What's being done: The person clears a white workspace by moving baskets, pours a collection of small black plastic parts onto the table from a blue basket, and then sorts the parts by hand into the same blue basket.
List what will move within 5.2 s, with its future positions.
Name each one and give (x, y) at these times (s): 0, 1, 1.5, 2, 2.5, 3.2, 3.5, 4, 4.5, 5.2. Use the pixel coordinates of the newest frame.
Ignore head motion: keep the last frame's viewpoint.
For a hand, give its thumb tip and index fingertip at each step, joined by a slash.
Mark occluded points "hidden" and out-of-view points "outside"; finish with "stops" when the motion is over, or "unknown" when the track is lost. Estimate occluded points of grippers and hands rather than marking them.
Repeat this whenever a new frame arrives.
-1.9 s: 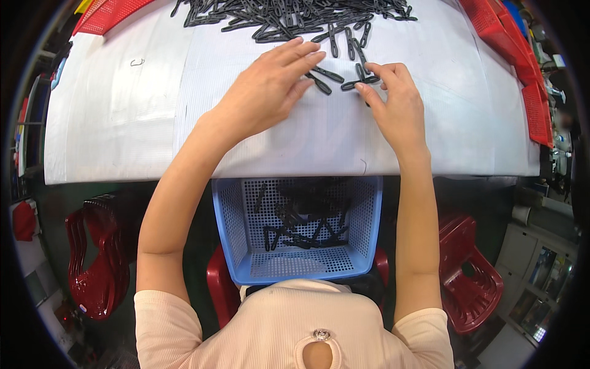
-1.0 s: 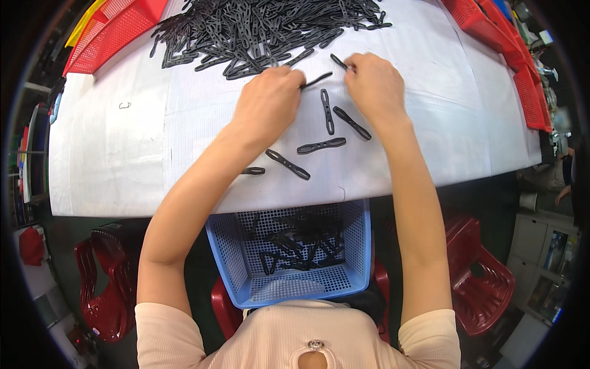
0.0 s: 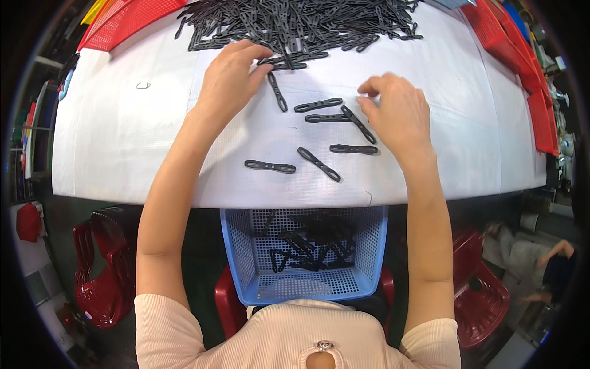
black plastic clip part: (270, 167) (270, 167) (270, 167) (285, 162) hidden hidden hidden hidden hidden hidden
black plastic clip part: (277, 92) (277, 92) (275, 114) (283, 131) hidden hidden hidden hidden hidden hidden
black plastic clip part: hidden (283, 104) (264, 100) (264, 100) hidden hidden hidden hidden hidden hidden
black plastic clip part: hidden (331, 87) (332, 73) (332, 73) hidden hidden hidden hidden hidden hidden
black plastic clip part: hidden hidden hidden hidden hidden hidden hidden hidden (293, 106) (298, 166)
black plastic clip part: hidden hidden hidden hidden hidden hidden hidden hidden (342, 125) (335, 166)
left hand: (268, 66)/(270, 54) (273, 103)/(273, 94) (249, 106)/(253, 102) (270, 172)/(272, 165) (301, 124)/(301, 80) (271, 150)/(287, 135) (274, 150)/(286, 137) (284, 141)/(294, 122) (278, 114)/(290, 99) (281, 168)/(288, 159)
right hand: (356, 98)/(361, 92) (346, 87)/(347, 78) (296, 117)/(301, 109) (377, 114)/(384, 100) (324, 111)/(331, 73) (405, 56)/(412, 40) (359, 37)/(374, 19) (319, 119)/(314, 92) (354, 134)/(353, 115) (361, 164)/(363, 160)

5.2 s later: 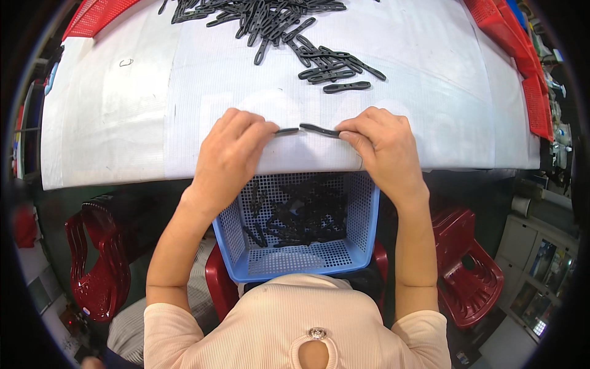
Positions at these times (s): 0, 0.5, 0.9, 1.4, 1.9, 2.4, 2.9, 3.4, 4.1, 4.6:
black plastic clip part: (347, 87) (350, 116) (356, 120) (356, 120) (356, 120) (356, 120) (356, 120) (356, 120) hidden hidden
black plastic clip part: (332, 77) (337, 79) (313, 121) (313, 121) (313, 121) (313, 121) (313, 121) (313, 121) hidden hidden
black plastic clip part: hidden hidden (331, 75) (351, 110) (351, 110) (351, 110) (351, 110) (351, 110) hidden hidden
black plastic clip part: hidden hidden hidden (329, 61) (286, 102) (286, 102) (286, 102) (286, 102) hidden hidden
black plastic clip part: hidden hidden hidden hidden (301, 55) (298, 75) (297, 85) (297, 85) hidden hidden
black plastic clip part: hidden hidden hidden hidden (323, 64) (323, 64) (323, 64) (316, 75) hidden hidden
black plastic clip part: hidden hidden hidden hidden (317, 49) (312, 41) (325, 37) (337, 47) hidden hidden
left hand: (264, 134)/(271, 124) (316, 85)/(322, 74) (290, 93)/(293, 85) (312, 64)/(314, 58) (291, 52)/(295, 43) (284, 76)/(285, 71) (312, 58)/(314, 50) (292, 68)/(303, 61) (264, 186)/(279, 162) (223, 8)/outside
right hand: (350, 128)/(351, 124) (367, 113)/(369, 106) (346, 77)/(348, 71) (376, 76)/(377, 68) (354, 72)/(356, 69) (319, 48)/(325, 49) (330, 45)/(329, 37) (361, 50)/(368, 32) (306, 211)/(299, 178) (290, 69)/(318, 17)

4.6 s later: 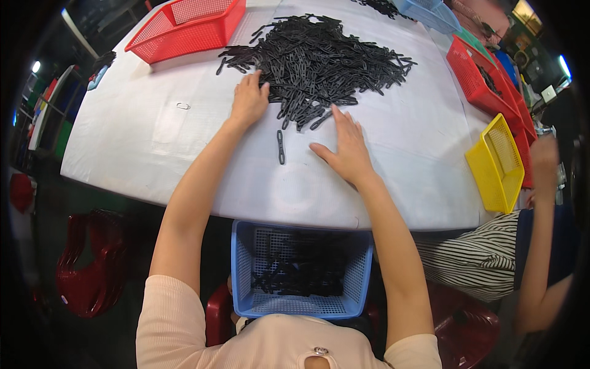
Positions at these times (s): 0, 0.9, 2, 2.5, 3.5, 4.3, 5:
black plastic clip part: (280, 147) (305, 179) (301, 204) (301, 204) (301, 204) hidden hidden
black plastic clip part: hidden hidden (323, 152) (302, 181) (302, 181) hidden hidden
black plastic clip part: hidden hidden (335, 154) (328, 168) hidden hidden hidden
black plastic clip part: hidden hidden (308, 134) (304, 137) (310, 171) hidden hidden
black plastic clip part: hidden hidden hidden hidden hidden (362, 159) (314, 194)
black plastic clip part: hidden hidden hidden hidden hidden (378, 155) (349, 187)
left hand: (264, 84)/(256, 71) (300, 175)/(299, 161) (307, 160)/(312, 152) (295, 147)/(296, 137) (296, 145)/(301, 143) (351, 160)/(353, 154) (330, 121)/(334, 116)
right hand: (310, 148)/(335, 107) (374, 154)/(378, 141) (349, 170)/(351, 168) (340, 166)/(342, 164) (332, 154)/(331, 148) (380, 158)/(381, 154) (363, 151)/(368, 149)

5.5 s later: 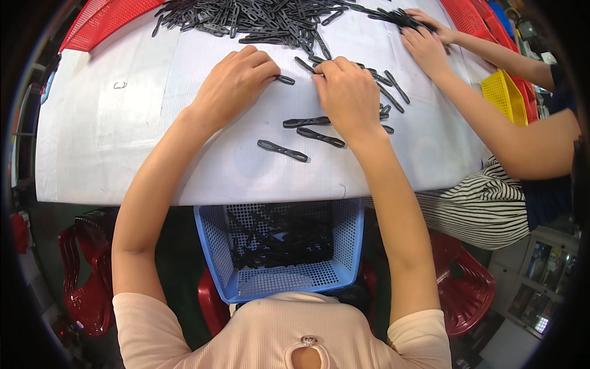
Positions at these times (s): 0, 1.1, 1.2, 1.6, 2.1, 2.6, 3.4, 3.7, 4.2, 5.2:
black plastic clip part: (280, 78) (251, 99) (251, 99) (251, 99) (251, 99) (251, 99) (251, 99) (251, 99) hidden hidden
black plastic clip part: hidden (361, 121) (360, 122) (349, 129) (348, 139) (348, 139) (348, 139) (348, 139) (348, 139) hidden
black plastic clip part: hidden (364, 116) (363, 117) (363, 108) (358, 115) (357, 127) (357, 127) (357, 127) (357, 127) hidden
left hand: (269, 77)/(274, 71) (348, 99)/(356, 90) (343, 99)/(351, 92) (300, 86)/(301, 83) (332, 92)/(331, 87) (325, 87)/(325, 83) (321, 106)/(331, 97) (319, 92)/(321, 85) (298, 98)/(307, 85) (288, 131)/(294, 129)
right hand: (313, 80)/(319, 74) (374, 117)/(373, 108) (372, 121)/(373, 113) (363, 138)/(363, 131) (370, 123)/(371, 116) (366, 102)/(366, 99) (371, 118)/(373, 113) (380, 99)/(382, 95) (343, 103)/(343, 99) (364, 77)/(368, 68)

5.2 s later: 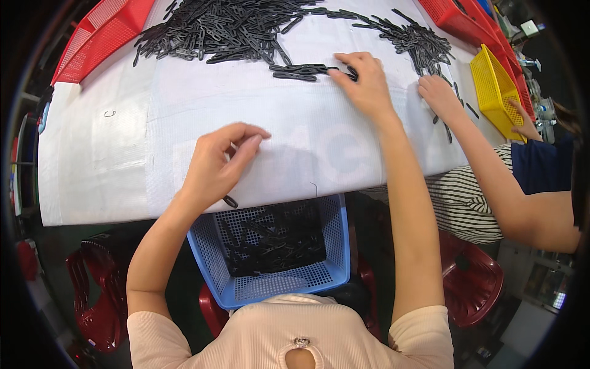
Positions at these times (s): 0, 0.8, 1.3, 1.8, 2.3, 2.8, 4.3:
black plastic clip part: (229, 200) (241, 146) (227, 158) (227, 158) (227, 158) hidden hidden
black plastic clip part: hidden (288, 99) (289, 106) (288, 141) (288, 141) (288, 141) hidden
black plastic clip part: hidden (321, 106) (321, 106) (321, 106) (321, 106) (299, 112) hidden
black plastic clip part: hidden (333, 82) (333, 82) (335, 85) (336, 102) (338, 101) hidden
left hand: (254, 141)/(262, 138) (232, 147)/(236, 136) (230, 130)/(231, 124) (264, 109)/(269, 101) (256, 107)/(255, 100) (291, 105)/(293, 102) (226, 52)/(217, 42)
right hand: (333, 73)/(337, 63) (270, 132)/(274, 120) (290, 123)/(296, 115) (339, 87)/(335, 79) (350, 104)/(352, 100) (352, 112)/(349, 104) (274, 188)/(269, 183)

